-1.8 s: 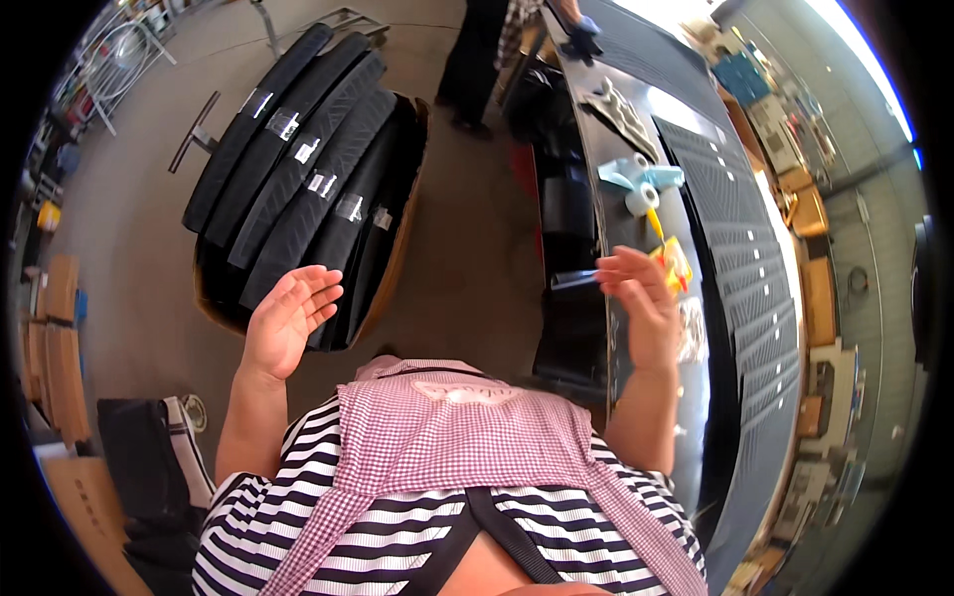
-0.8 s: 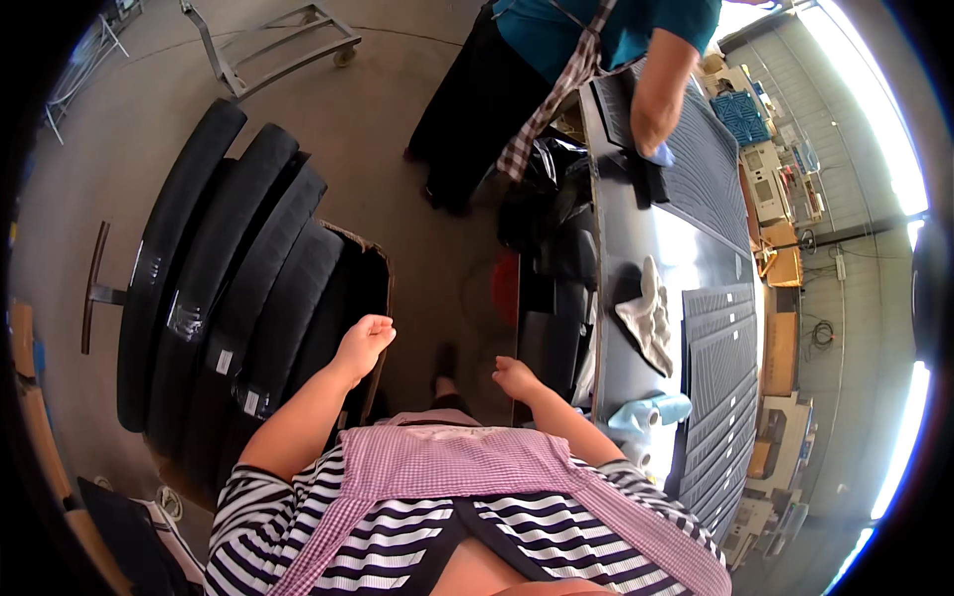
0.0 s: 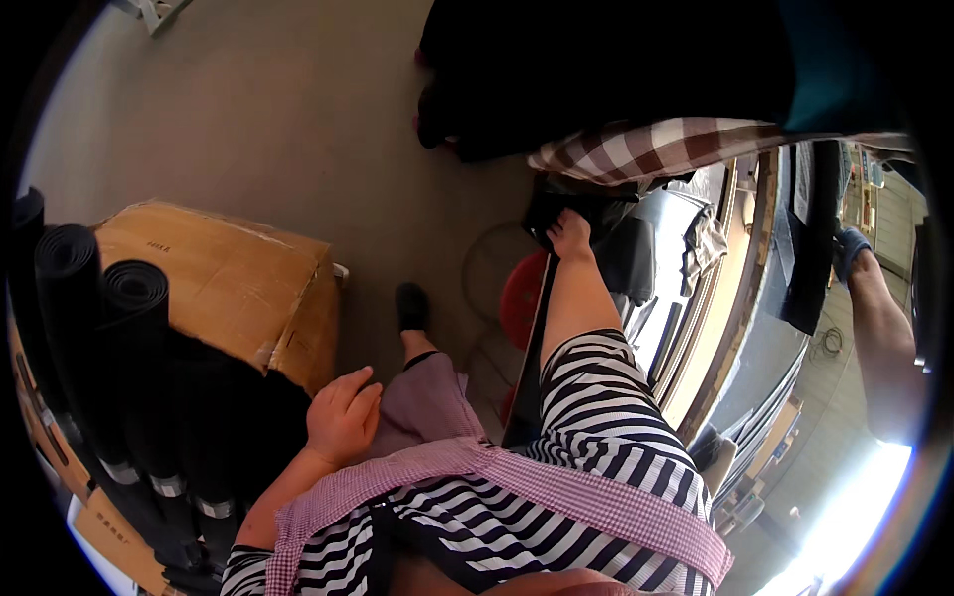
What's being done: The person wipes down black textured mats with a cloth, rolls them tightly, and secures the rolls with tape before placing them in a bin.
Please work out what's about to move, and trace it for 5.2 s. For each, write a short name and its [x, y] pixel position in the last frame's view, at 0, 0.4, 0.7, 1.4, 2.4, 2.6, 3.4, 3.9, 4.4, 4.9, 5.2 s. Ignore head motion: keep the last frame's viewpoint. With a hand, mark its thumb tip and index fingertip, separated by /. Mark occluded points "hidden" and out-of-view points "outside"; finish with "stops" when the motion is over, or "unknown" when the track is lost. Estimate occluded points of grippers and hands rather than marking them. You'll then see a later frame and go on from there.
blue and white spray can: [544, 447] [544, 447] [544, 447] [544, 447] [544, 447] [544, 447] [548, 448] [561, 445] [573, 438] [641, 348] [674, 320]
black plastic bag: [574, 212] [600, 186] [610, 163] [600, 197] hidden hidden hidden hidden [562, 249] stops
left hand: [373, 399]/[376, 386] [368, 404]/[371, 394] [366, 403]/[368, 394] [365, 403]/[366, 396] [361, 388]/[365, 379] [359, 381]/[362, 373] [333, 376]/[341, 361] [343, 375]/[349, 361] [355, 384]/[358, 370] [348, 393]/[349, 378] [328, 411]/[327, 389]
right hand: [568, 205]/[562, 209] [616, 210]/[610, 205] [601, 210]/[600, 208] [600, 262]/[610, 263] [452, 451]/[456, 449] [469, 472]/[473, 471] [511, 443]/[525, 458] [544, 447]/[540, 446] [572, 437]/[561, 430] [638, 338]/[629, 339] [666, 311]/[665, 321]

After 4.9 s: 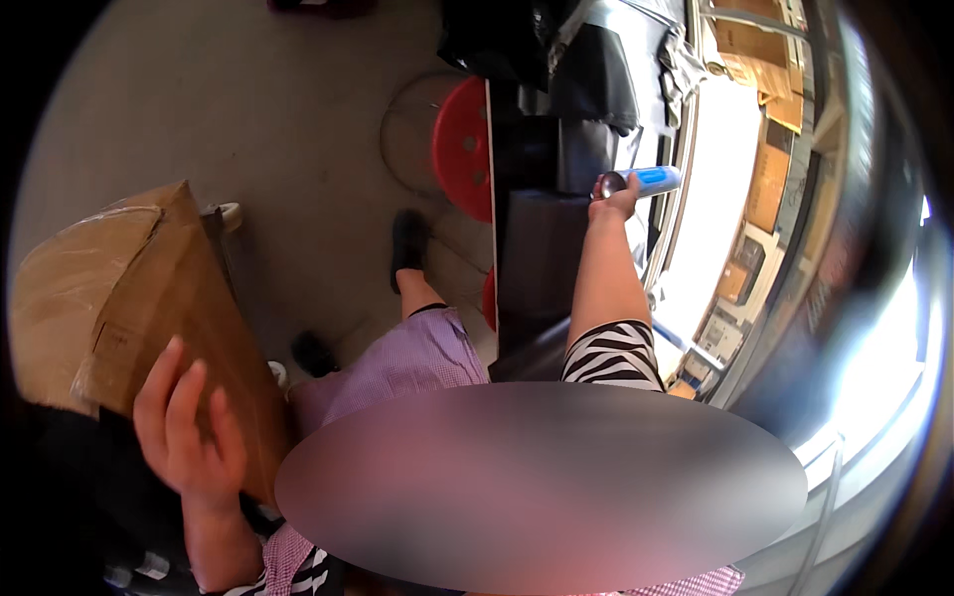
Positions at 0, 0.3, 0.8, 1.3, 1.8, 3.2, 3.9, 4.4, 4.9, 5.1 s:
blue and white spray can: [639, 183] [669, 146] [681, 122] [675, 122] [642, 255] hidden hidden hidden [588, 374] [588, 374]
white wiping cloth: hidden hidden hidden hidden hidden hidden [680, 135] [667, 205] [402, 470] [453, 525]
left hand: [206, 388]/[191, 364] [199, 426]/[179, 393] unknown
right hand: [632, 172]/[620, 176] [656, 135]/[656, 149] [681, 116]/[681, 124] [685, 132]/[683, 138] [631, 266]/[620, 261] [653, 175]/[653, 165] [699, 163]/[704, 163] [657, 213]/[665, 211] [454, 485]/[452, 467] [502, 533]/[492, 523]

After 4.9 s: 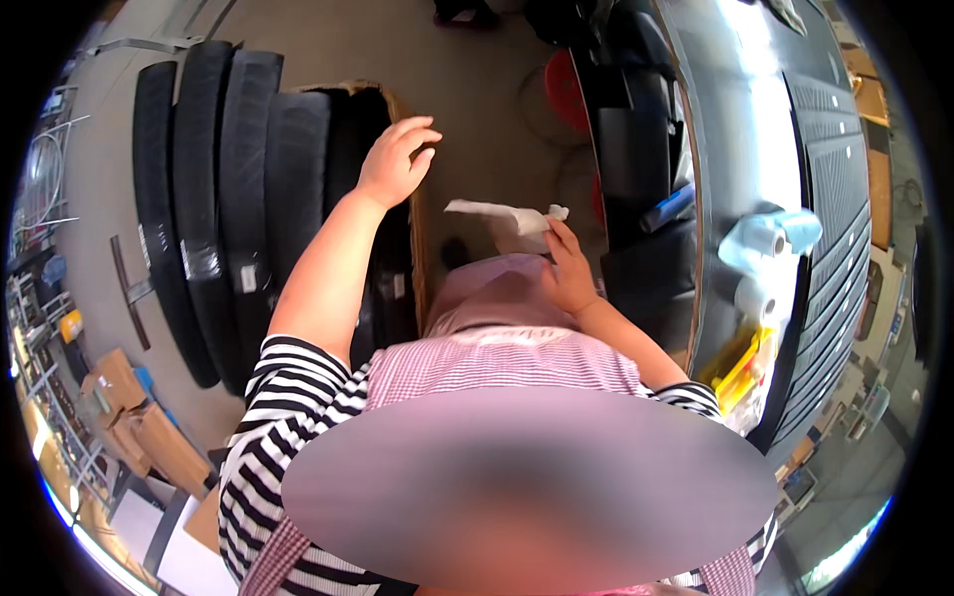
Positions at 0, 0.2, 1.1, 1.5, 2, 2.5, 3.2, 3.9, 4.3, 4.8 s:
white wiping cloth: [510, 222] [541, 270] [567, 528] [571, 575] [623, 552] [631, 552] [614, 553] [605, 557] [594, 571] [591, 582]
left hand: [427, 155]/[431, 139] [397, 260]/[399, 246] [583, 472]/[596, 461] [596, 524]/[604, 521] [641, 528]/[644, 527] [640, 532]/[643, 530] [640, 530]/[643, 529] [642, 524]/[645, 524] [642, 529]/[646, 527] [629, 560]/[632, 559]
right hand: [549, 258]/[548, 229] [587, 314]/[578, 301] [558, 540]/[562, 539] [579, 578]/[577, 577] [648, 539]/[650, 538] [649, 535]/[651, 534] [624, 549]/[629, 545] [608, 558]/[611, 558] [603, 574]/[604, 573] [602, 584]/[603, 583]

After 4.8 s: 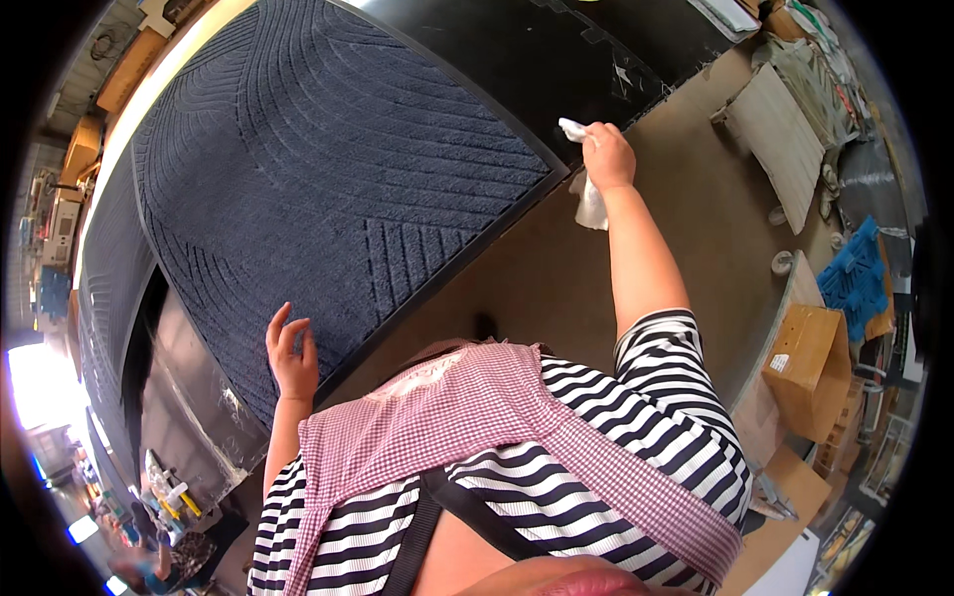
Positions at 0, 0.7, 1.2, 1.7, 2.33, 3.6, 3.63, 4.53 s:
white wiping cloth: [587, 182] [602, 163] [515, 95] [422, 26] outside [562, 51] stops
dark textured mat: [320, 179] [320, 179] [320, 179] [320, 179] [320, 179] [320, 179] [320, 179] [274, 180]
left hand: [307, 332]/[305, 323] [343, 322]/[335, 306] [354, 319]/[343, 302] [355, 333]/[344, 316] [373, 349]/[357, 340] [309, 348]/[295, 342] [298, 359]/[283, 355] [300, 376]/[322, 370]
right hand: [584, 137]/[580, 134] [596, 127]/[591, 113] [515, 118]/[502, 92] [407, 40]/[405, 32] outside [546, 135]/[545, 103] [544, 141]/[546, 109] [501, 173]/[497, 203]

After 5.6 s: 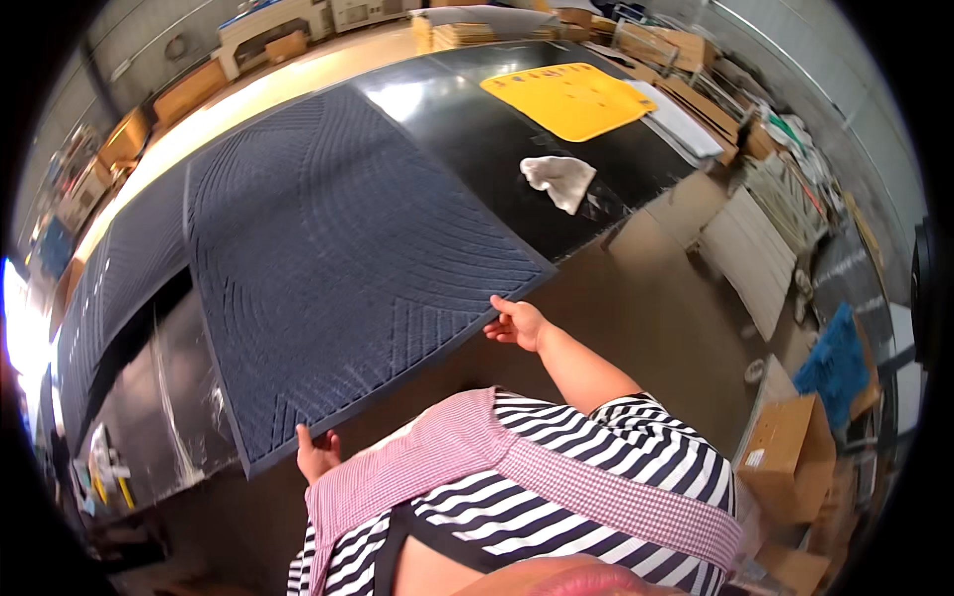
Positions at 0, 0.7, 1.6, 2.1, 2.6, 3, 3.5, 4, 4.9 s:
dark textured mat: [335, 246] [312, 248] [312, 248] [312, 248] [312, 248] [312, 248] [312, 248] [312, 248] [345, 222]
white tape roll: hidden hidden [98, 523] [96, 493] [108, 530] [140, 521] [232, 518] [423, 433] [559, 218]
left hand: [297, 423]/[311, 427] [336, 396]/[303, 367] [251, 589]/[244, 580] outside outside outside [268, 585]/[253, 567] [326, 482]/[322, 464] [342, 323]/[322, 279]
right hand: [493, 295]/[504, 318] [412, 306]/[394, 295] [212, 547]/[206, 543] [109, 481]/[105, 473] [127, 520]/[120, 509] [167, 504]/[166, 494] [262, 503]/[263, 489] [443, 428]/[444, 419] [563, 228]/[564, 216]

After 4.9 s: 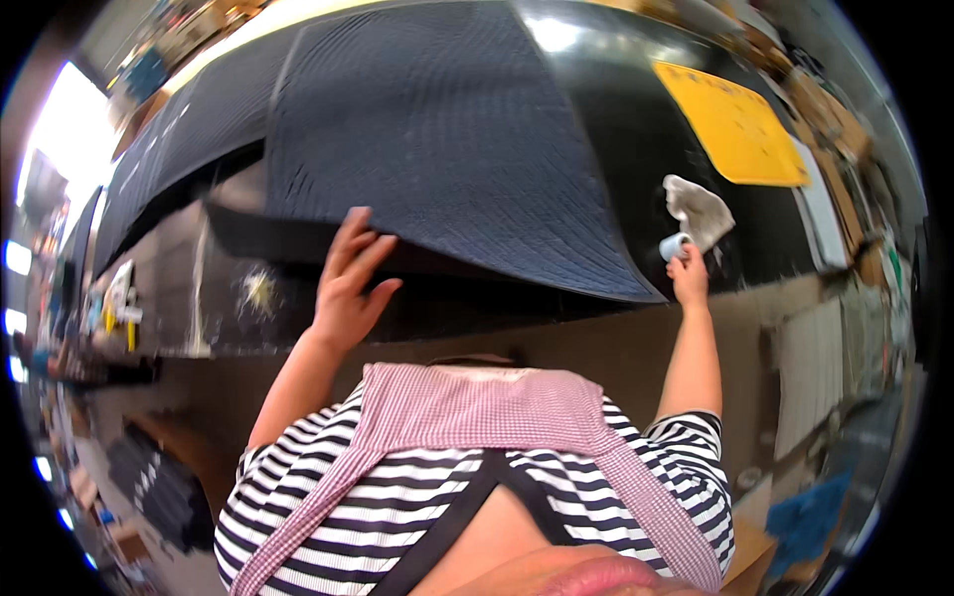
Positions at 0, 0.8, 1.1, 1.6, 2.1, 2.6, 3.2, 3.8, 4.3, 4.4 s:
dark textured mat: [447, 149] [408, 182] [423, 224] [428, 246] [433, 253] [423, 243] [432, 254] [414, 239] stops
left hand: [398, 286]/[390, 234] [368, 294]/[356, 248] [386, 335]/[382, 297] [363, 347]/[370, 316] [370, 353]/[373, 328] [371, 335]/[366, 329] [371, 331]/[357, 331] [358, 364]/[359, 357] [302, 363]/[287, 356] [304, 361]/[284, 359]
right hand: [673, 258]/[679, 245] [508, 245]/[503, 193] [528, 310]/[515, 278] [533, 316]/[520, 300] [532, 326]/[522, 310] [527, 307]/[529, 303] [525, 320]/[541, 313] [551, 326]/[562, 322] [619, 332]/[621, 318] [625, 335]/[625, 318]

